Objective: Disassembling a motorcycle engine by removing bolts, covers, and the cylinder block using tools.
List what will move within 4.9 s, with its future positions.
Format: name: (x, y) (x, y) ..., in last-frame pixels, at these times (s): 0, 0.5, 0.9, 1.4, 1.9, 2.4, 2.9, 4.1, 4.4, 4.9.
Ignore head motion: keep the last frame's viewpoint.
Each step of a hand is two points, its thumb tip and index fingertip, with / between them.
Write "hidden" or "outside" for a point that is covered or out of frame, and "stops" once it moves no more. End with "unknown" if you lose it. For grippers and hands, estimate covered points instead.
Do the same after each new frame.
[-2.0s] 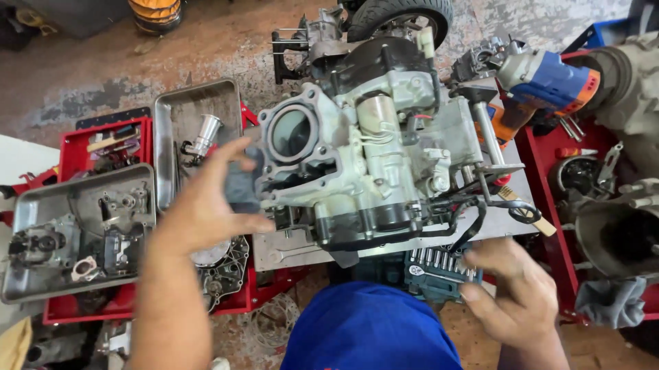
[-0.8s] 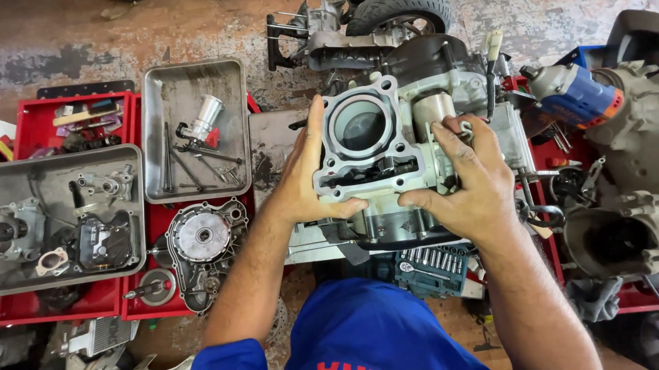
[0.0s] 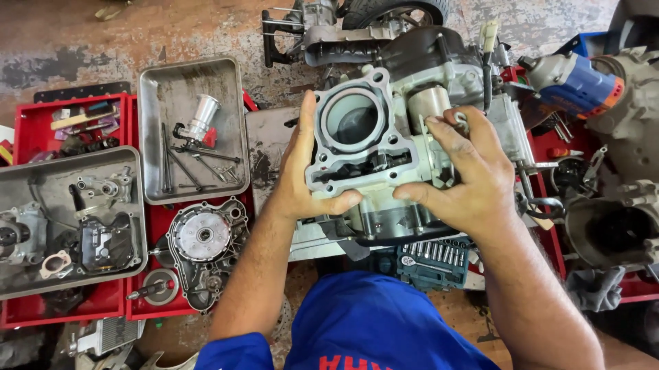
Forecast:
silver cylinder block: (359, 138) (361, 141) (361, 141) (361, 141) (363, 130) (361, 137) (365, 128) (353, 127) (356, 127) (214, 85)
left hand: (359, 195)/(303, 97) (358, 195)/(306, 97) (357, 196)/(304, 97) (358, 195)/(306, 96) (359, 195)/(306, 91) (357, 195)/(303, 93) (359, 190)/(302, 86) (348, 196)/(281, 77) (347, 196)/(279, 75) (228, 190)/(117, 60)
right hand: (397, 199)/(432, 122) (397, 194)/(430, 121) (398, 193)/(431, 122) (404, 195)/(434, 121) (408, 194)/(436, 117) (409, 201)/(437, 120) (406, 198)/(439, 119) (403, 201)/(442, 122) (405, 200)/(449, 111) (283, 186)/(330, 20)

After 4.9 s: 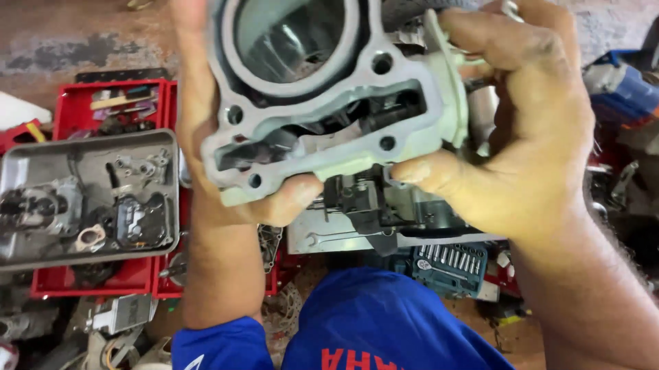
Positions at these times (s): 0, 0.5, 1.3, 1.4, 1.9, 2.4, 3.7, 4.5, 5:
silver cylinder block: (324, 82) (7, 251) (47, 208) (42, 202) (57, 188) (70, 192) (74, 184) (85, 181) (85, 181)
grey rag: hidden hidden (102, 243) (99, 236) (111, 221) (120, 221) (121, 226) (391, 287) (488, 289)
left hand: (314, 182)/(235, 53) (36, 290)/outside (22, 217)/(52, 216) (21, 210)/(49, 202) (49, 197)/(61, 201) (65, 201)/(58, 221) (55, 199)/(58, 222) (351, 257)/(359, 224) (388, 176)/(402, 126)
right hand: (397, 179)/(463, 30) (340, 284)/(324, 211) (321, 258)/(320, 229) (328, 259)/(326, 229) (329, 260)/(329, 232) (326, 265)/(326, 238) (322, 268)/(322, 241) (404, 299)/(400, 272) (480, 314)/(503, 298)

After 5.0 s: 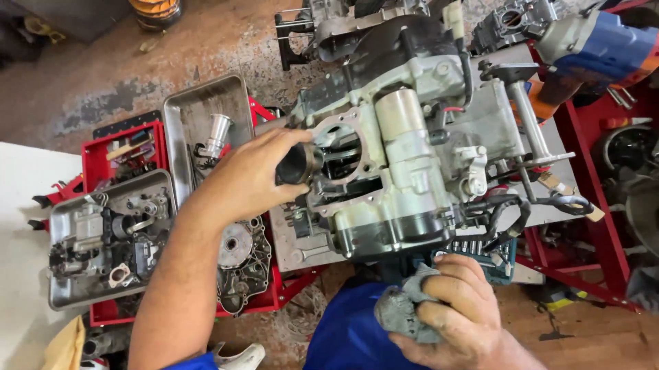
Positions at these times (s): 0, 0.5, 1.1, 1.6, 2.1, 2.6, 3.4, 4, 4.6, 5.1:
grey rag: (406, 308) (389, 275) (392, 275) (392, 270) (384, 264) (388, 262) (391, 259) (386, 262) (384, 266) (395, 265)
piston: (297, 164) (316, 159) (309, 165) (304, 163) (299, 167) hidden hidden hidden hidden hidden
left hand: (306, 194)/(314, 138) (330, 193)/(320, 135) (320, 198)/(311, 141) (319, 199)/(295, 137) (310, 179)/(308, 187) (314, 178)/(318, 187) (308, 179)/(313, 182) (364, 168)/(366, 166) (373, 171)/(357, 173) (343, 157)/(366, 137)
right hand: (391, 339)/(425, 317) (375, 294)/(407, 286) (388, 298)/(411, 288) (381, 290)/(411, 281) (374, 281)/(402, 272) (377, 280)/(406, 271) (378, 279)/(406, 272) (377, 279)/(406, 273) (371, 285)/(400, 281) (386, 286)/(414, 276)

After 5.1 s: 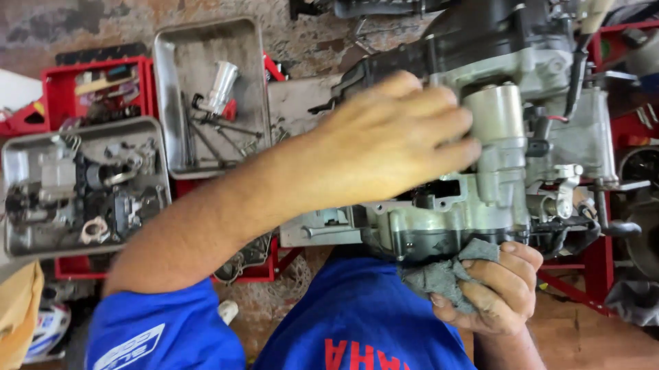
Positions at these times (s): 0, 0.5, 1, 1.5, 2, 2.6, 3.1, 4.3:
grey rag: (445, 277) (422, 340) outside outside outside outside outside outside
left hand: (419, 159)/(460, 144) (433, 336)/(416, 303) outside outside outside outside outside outside
right hand: (434, 299)/(466, 293) outside/(438, 361) outside outside outside outside outside outside

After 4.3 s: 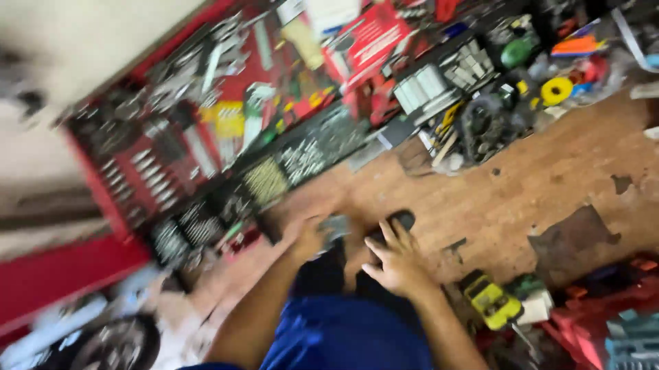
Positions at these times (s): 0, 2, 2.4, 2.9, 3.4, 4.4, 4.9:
grey rag: (332, 231) hidden hidden outside outside outside outside
needle-nose pliers: hidden (516, 179) outside outside outside outside outside
left hand: (332, 228)/(331, 219) (517, 181)/(510, 172) outside outside outside outside outside
right hand: (366, 263)/(370, 239) (590, 288)/(575, 274) outside outside outside outside outside

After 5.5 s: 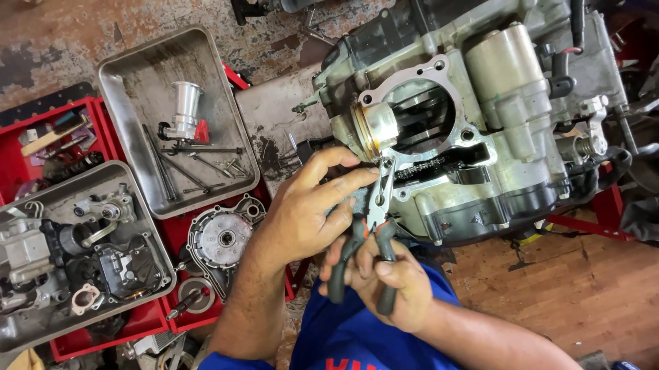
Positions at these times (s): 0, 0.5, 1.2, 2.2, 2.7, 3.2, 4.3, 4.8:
grey rag: (356, 203) (361, 209) (359, 200) (351, 194) (358, 201) (358, 199) (303, 269) (149, 262)
needle-nose pliers: (372, 226) (383, 227) (374, 222) (377, 219) (381, 220) (377, 217) (333, 256) (331, 244)
left hand: (347, 194)/(373, 175) (346, 195)/(374, 176) (349, 194)/(378, 167) (348, 191)/(367, 158) (350, 195)/(378, 169) (352, 196)/(379, 168) (300, 244)/(306, 236) (130, 244)/(127, 238)
right hand: (380, 271)/(369, 277) (391, 272)/(377, 276) (379, 270)/(369, 269) (388, 267)/(357, 260) (389, 264)/(378, 265) (385, 265)/(375, 267) (358, 280)/(349, 286) (352, 267)/(344, 271)

